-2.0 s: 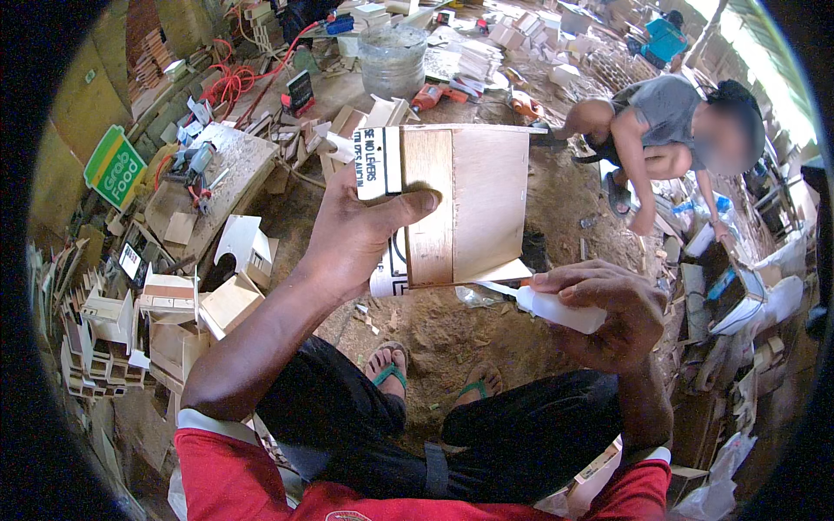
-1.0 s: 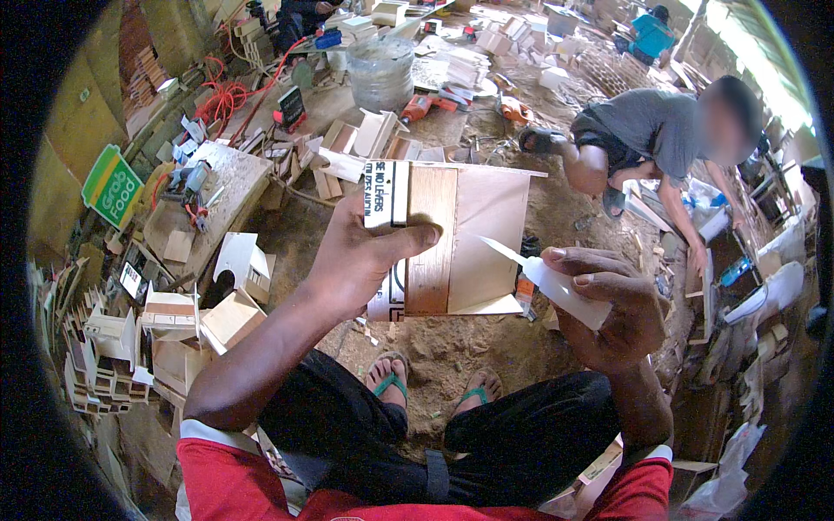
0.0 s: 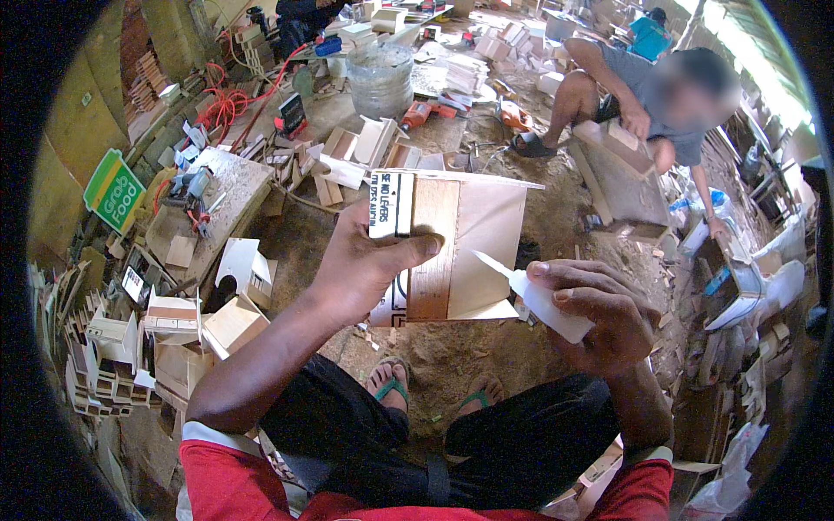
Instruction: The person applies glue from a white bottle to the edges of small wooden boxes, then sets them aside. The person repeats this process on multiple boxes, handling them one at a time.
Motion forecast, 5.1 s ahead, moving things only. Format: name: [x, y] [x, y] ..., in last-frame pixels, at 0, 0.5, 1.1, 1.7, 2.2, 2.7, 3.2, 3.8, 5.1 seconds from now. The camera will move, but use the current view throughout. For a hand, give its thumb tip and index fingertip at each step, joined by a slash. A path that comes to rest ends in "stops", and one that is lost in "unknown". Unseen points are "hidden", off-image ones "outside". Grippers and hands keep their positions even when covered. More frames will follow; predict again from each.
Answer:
white glue bottle: [549, 305] [549, 301] [602, 273] [619, 285] [578, 254] [533, 227] [588, 235] [631, 238] [585, 266]
wooden box with black symbols on a brown strip: [377, 139] [377, 139] [377, 139] [377, 139] [377, 139] [374, 127] [387, 77] [534, 163] [490, 226]
left hand: [436, 244]/[436, 207] [436, 246]/[436, 209] [416, 245]/[413, 222] [553, 371]/[563, 355] [376, 157]/[357, 149] [384, 156]/[375, 153] [366, 123]/[368, 109] [430, 227]/[424, 204] [452, 269]/[451, 241]
right hand: [539, 317]/[561, 291] [544, 318]/[559, 291] [591, 281]/[621, 265] [601, 294]/[647, 269] [564, 264]/[596, 242] [519, 241]/[552, 214] [578, 244]/[606, 223] [621, 247]/[651, 229] [577, 271]/[601, 256]

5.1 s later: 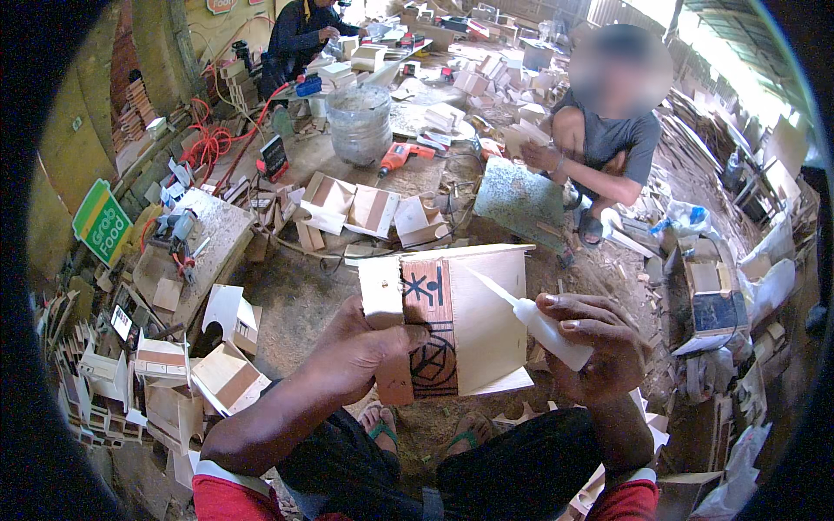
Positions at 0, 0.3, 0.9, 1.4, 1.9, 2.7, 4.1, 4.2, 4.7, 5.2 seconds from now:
white glue bottle: [551, 332] [554, 331] [556, 328] [518, 342] [515, 347] hidden [538, 288] [524, 287] [509, 282] [521, 320]
wooden box with black symbols on a brown strip: [443, 323] [444, 327] [400, 305] [379, 300] [379, 305] hidden hidden hidden hidden hidden
wooden box with reddish and tan strips: [327, 202] [327, 202] [327, 202] [327, 202] [327, 202] [327, 202] [327, 202] [327, 202] [332, 204] [317, 179]
left hand: [423, 334]/[423, 305] [420, 336]/[421, 308] [376, 316]/[385, 291] [383, 297]/[386, 274] [389, 296]/[393, 276] [388, 309]/[384, 293] [310, 223]/[304, 221] [309, 201]/[295, 194] [312, 209]/[310, 211] [282, 199]/[287, 199]
right hand: [545, 335]/[567, 324] [543, 334]/[570, 322] [548, 332]/[571, 308] [508, 345]/[520, 325] [504, 350]/[515, 333] [446, 437]/[452, 385] [528, 291]/[546, 279] [514, 295]/[531, 279] [499, 300]/[507, 271] [514, 337]/[523, 311]

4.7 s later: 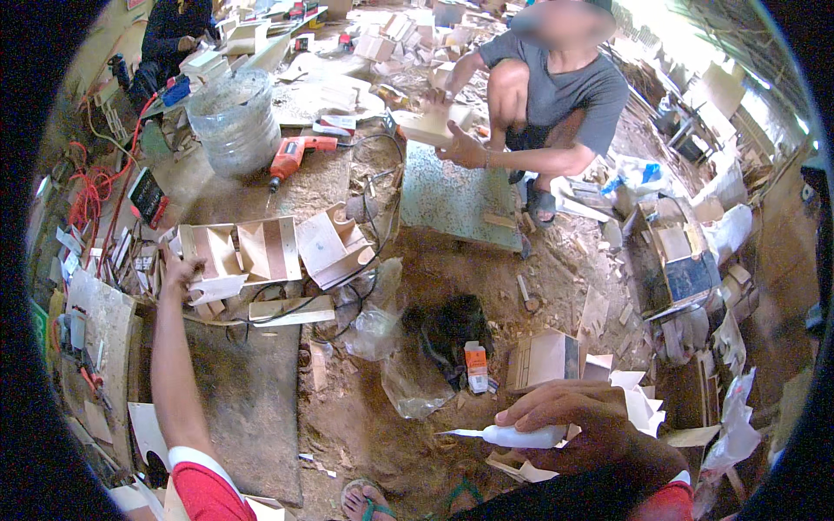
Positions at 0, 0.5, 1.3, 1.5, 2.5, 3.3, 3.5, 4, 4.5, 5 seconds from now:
white glue bottle: [524, 435] [565, 517] outside outside outside outside outside outside outside outside
wooden box with reddish and tan strips: [212, 259] [128, 332] hidden hidden outside outside outside hidden outside outside
left hand: [199, 258]/[198, 260] [139, 299]/[146, 290] outside outside outside outside outside outside outside outside
right hand: [509, 457]/[522, 428] outside/[571, 516] outside outside/[684, 518] outside outside outside outside outside outside

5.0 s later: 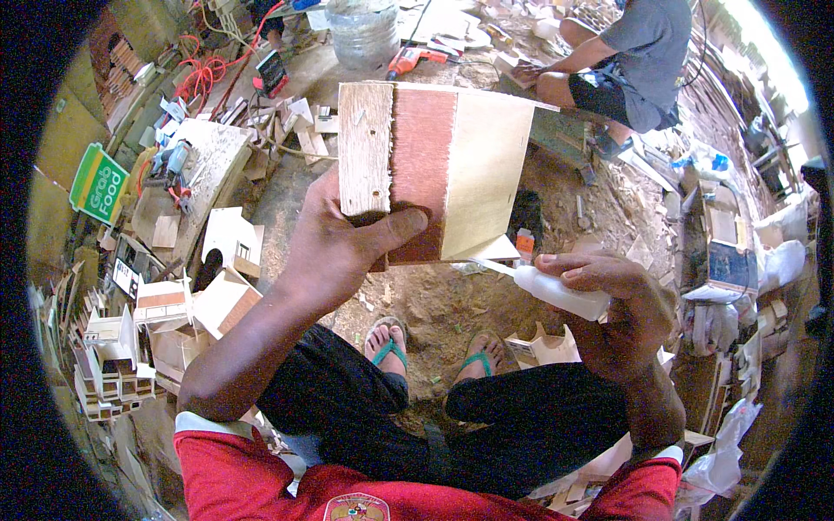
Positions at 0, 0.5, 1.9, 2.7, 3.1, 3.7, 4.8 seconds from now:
white glue bottle: [560, 292] [562, 292] [586, 279] [603, 269] [560, 273] [465, 281] [569, 171]
wooden box with reddish and tan strips: [433, 175] [434, 175] [463, 197] [455, 212] [561, 284] hidden hidden
wooden box with reddish and white strips: [384, 112] [384, 112] [384, 112] [384, 112] [384, 112] [384, 112] [357, 119]
left hand: [421, 215]/[408, 186] [423, 216]/[413, 181] [450, 244]/[446, 208] [433, 246]/[425, 212] [554, 271]/[558, 233] [434, 205]/[429, 194] [375, 96]/[382, 96]
right hand: [546, 304]/[571, 277] [548, 301]/[574, 278] [563, 289]/[602, 267] [586, 282]/[619, 251] [342, 286]/[345, 234] [492, 323]/[514, 256] [558, 178]/[581, 165]

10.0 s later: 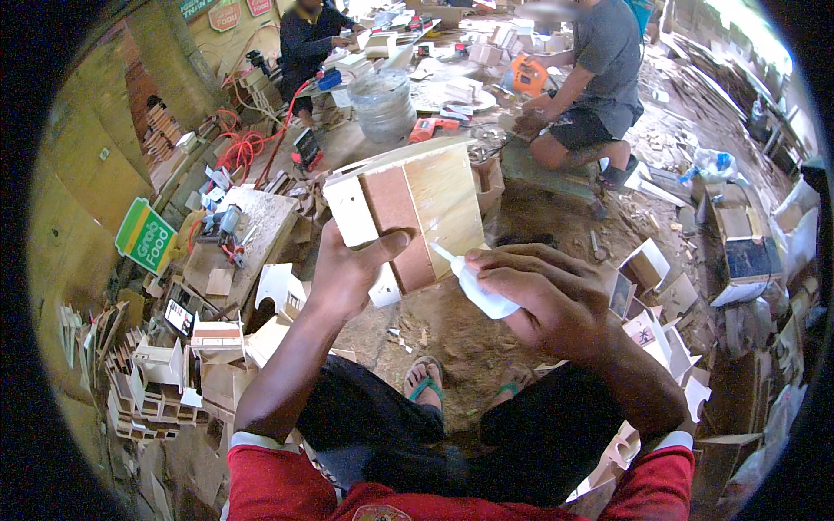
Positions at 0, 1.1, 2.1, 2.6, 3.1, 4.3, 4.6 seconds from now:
white glue bottle: [483, 287] hidden [571, 212] [565, 210] [582, 224] [487, 306] [484, 308]
wooden box with reddish and white strips: [407, 221] [640, 327] hidden hidden hidden hidden hidden
wooden box with black line markings: hidden hidden [281, 345] [298, 246] [352, 229] [407, 296] [407, 293]
left hand: [406, 238]/[399, 205] [589, 312]/[591, 295] [291, 309]/[285, 309] [274, 252]/[280, 241] [318, 217]/[327, 206] [382, 292]/[382, 261] [385, 288]/[384, 258]
right hand: [492, 292]/[489, 277] [429, 346]/[438, 309] [575, 212]/[578, 200] [569, 214]/[583, 196] [572, 233]/[595, 211] [490, 325]/[489, 294] [490, 322]/[486, 297]

